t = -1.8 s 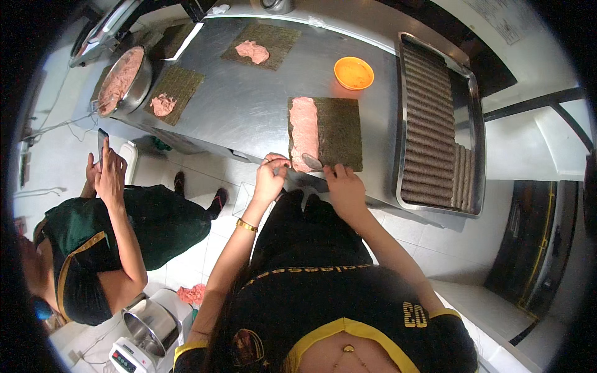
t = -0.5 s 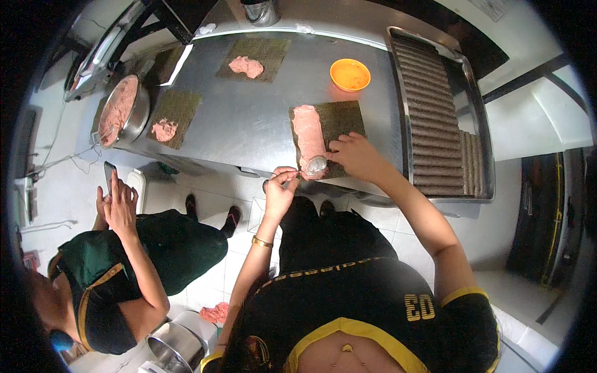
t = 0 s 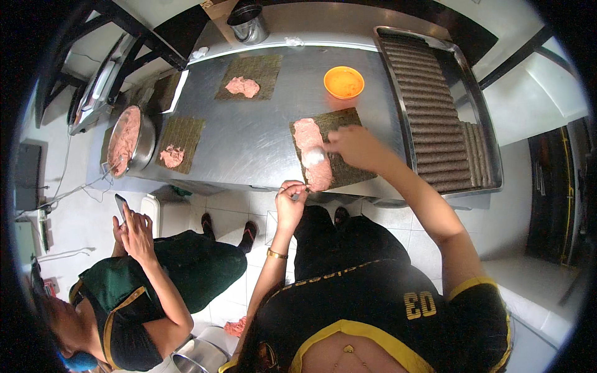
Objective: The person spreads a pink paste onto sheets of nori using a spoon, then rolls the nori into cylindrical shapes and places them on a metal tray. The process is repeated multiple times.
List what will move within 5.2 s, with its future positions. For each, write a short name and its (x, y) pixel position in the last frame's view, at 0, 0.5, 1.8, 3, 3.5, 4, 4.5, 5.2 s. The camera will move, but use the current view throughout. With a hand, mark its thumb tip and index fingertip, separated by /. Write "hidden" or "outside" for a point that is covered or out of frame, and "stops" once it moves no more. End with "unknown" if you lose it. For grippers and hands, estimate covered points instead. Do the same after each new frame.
metal spoon: (323, 151) (346, 175) (318, 107) (320, 131) (332, 113) (334, 106) (305, 103) (334, 133)
left hand: (304, 191)/(305, 188) (304, 192)/(305, 188) (307, 192)/(307, 188) (297, 168)/(296, 155) (295, 167)/(294, 153) (299, 161)/(297, 150) stops
right hand: (338, 150)/(325, 145) (359, 181)/(354, 175) (326, 107)/(328, 107) (329, 133)/(325, 132) (345, 115)/(334, 115) (341, 103)/(332, 103) (320, 98)/(309, 99) (347, 139)/(338, 134)

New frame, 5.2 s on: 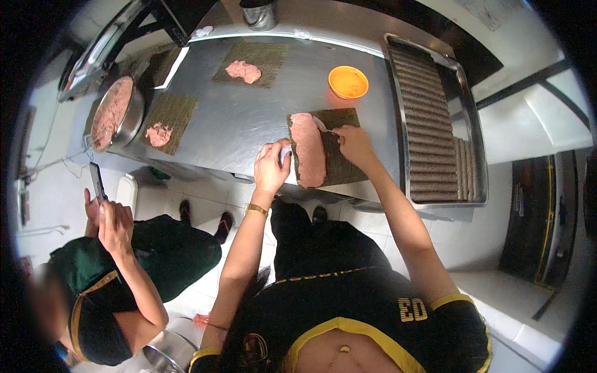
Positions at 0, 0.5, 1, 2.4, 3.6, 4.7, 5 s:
metal spoon: (329, 131) (332, 164) (347, 156) (362, 185) (346, 173) (326, 130) (330, 135)
left hand: (288, 154)/(287, 143) (286, 154)/(286, 145) (285, 160)/(283, 150) (350, 154)/(347, 147) (373, 206)/(373, 181) (380, 214)/(378, 189) (381, 206)/(378, 182)
right hand: (342, 139)/(333, 133) (344, 175)/(338, 166) (355, 168)/(347, 162) (376, 197)/(371, 186) (358, 187)/(353, 173) (340, 142)/(334, 131) (337, 146)/(333, 132)

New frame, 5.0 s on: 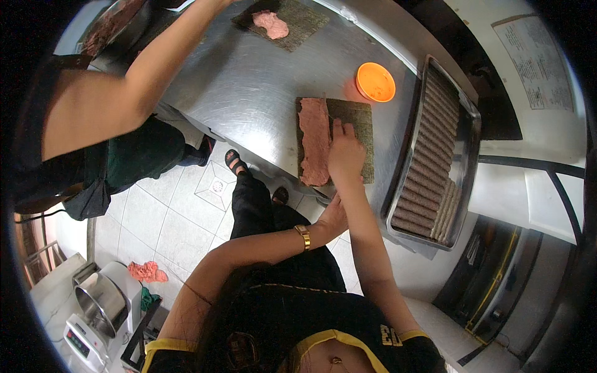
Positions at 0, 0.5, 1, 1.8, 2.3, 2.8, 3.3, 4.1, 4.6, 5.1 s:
metal spoon: (333, 126) (329, 129) (328, 143) (334, 162) (333, 168) (322, 193) (323, 184) (320, 171) (326, 155) (325, 148)
right hand: (336, 141)/(338, 125) (333, 149)/(331, 131) (334, 164)/(331, 145) (337, 189)/(340, 167) (329, 201)/(336, 176) (330, 210)/(328, 190) (328, 207)/(328, 186) (325, 192)/(330, 172) (333, 181)/(335, 161) (330, 175)/(331, 154)

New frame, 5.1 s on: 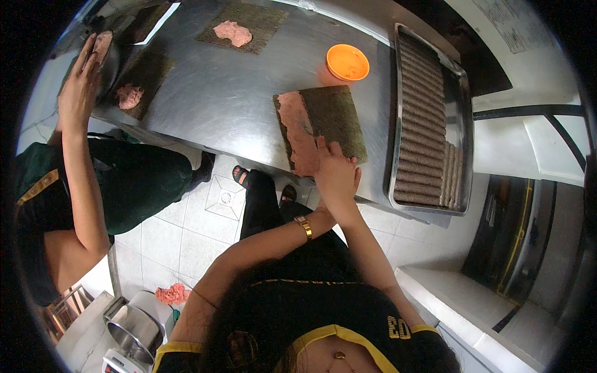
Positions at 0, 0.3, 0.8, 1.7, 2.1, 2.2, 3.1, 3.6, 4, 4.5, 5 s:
metal spoon: (313, 138) (296, 146) (299, 140) (279, 120) (317, 131) (311, 140) (323, 147) (314, 83) (323, 121) (314, 84) (304, 88)
left hand: (353, 208)/(358, 172) (355, 206)/(358, 168) (356, 206)/(359, 169) (356, 195)/(358, 169) (355, 207)/(355, 179) stops
right hand: (323, 163)/(321, 142) (303, 161)/(306, 143) (305, 150)/(306, 129) (296, 136)/(290, 123) (334, 144)/(322, 128) (331, 156)/(321, 141) (348, 149)/(331, 140) (340, 90)/(327, 83) (347, 122)/(331, 115) (337, 86)/(326, 85) (322, 91)/(313, 89)

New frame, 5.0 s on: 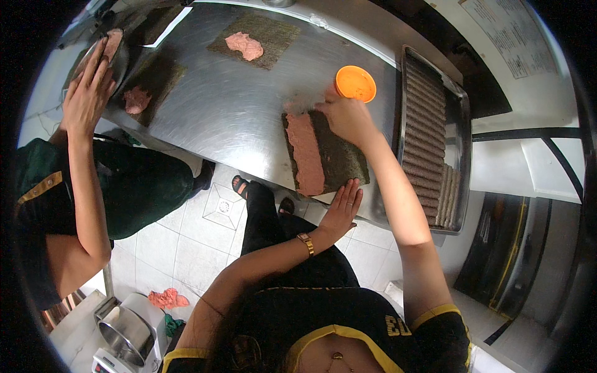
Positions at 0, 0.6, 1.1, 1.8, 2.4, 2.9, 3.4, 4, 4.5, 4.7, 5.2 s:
metal spoon: (311, 107) (322, 130) (332, 196) (326, 131) (338, 197) (336, 205) (340, 165) (326, 170) (320, 130) (320, 120) (326, 116)
right hand: (328, 111)/(319, 109) (338, 137)/(326, 129) (351, 198)/(339, 190) (338, 140)/(330, 134) (351, 211)/(345, 202) (338, 217)/(339, 206) (352, 180)/(349, 167) (341, 184)/(336, 172) (333, 146)/(329, 134) (334, 133)/(329, 121) (348, 125)/(336, 115)

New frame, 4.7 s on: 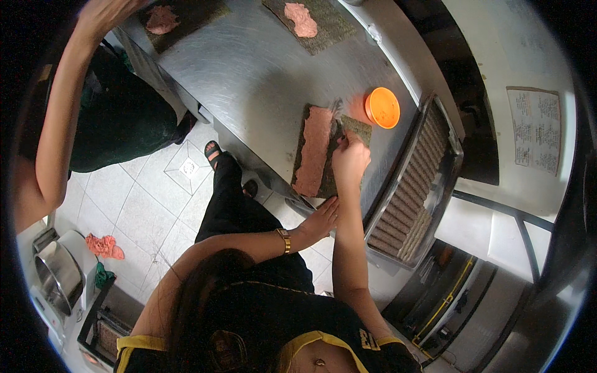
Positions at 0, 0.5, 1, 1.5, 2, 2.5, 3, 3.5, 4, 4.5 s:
metal spoon: (340, 126) (349, 126) (390, 134) (389, 135) (391, 139) stops
left hand: (330, 229)/(343, 208) (330, 231)/(347, 204) (315, 242)/(330, 225) (263, 186)/(268, 181) (273, 172)/(277, 179) (279, 161)/(285, 161) (299, 133)/(300, 125) (313, 132)/(309, 121) (318, 131)/(310, 121) (327, 127)/(314, 125)
right hand: (346, 143)/(346, 130) (364, 142)/(356, 128) (388, 144)/(385, 135) (372, 154)/(381, 145) (288, 197)/(293, 186) (296, 191)/(301, 189) (305, 193)/(307, 190) (316, 198)/(330, 189) (296, 168)/(313, 152) (296, 165)/(316, 149)

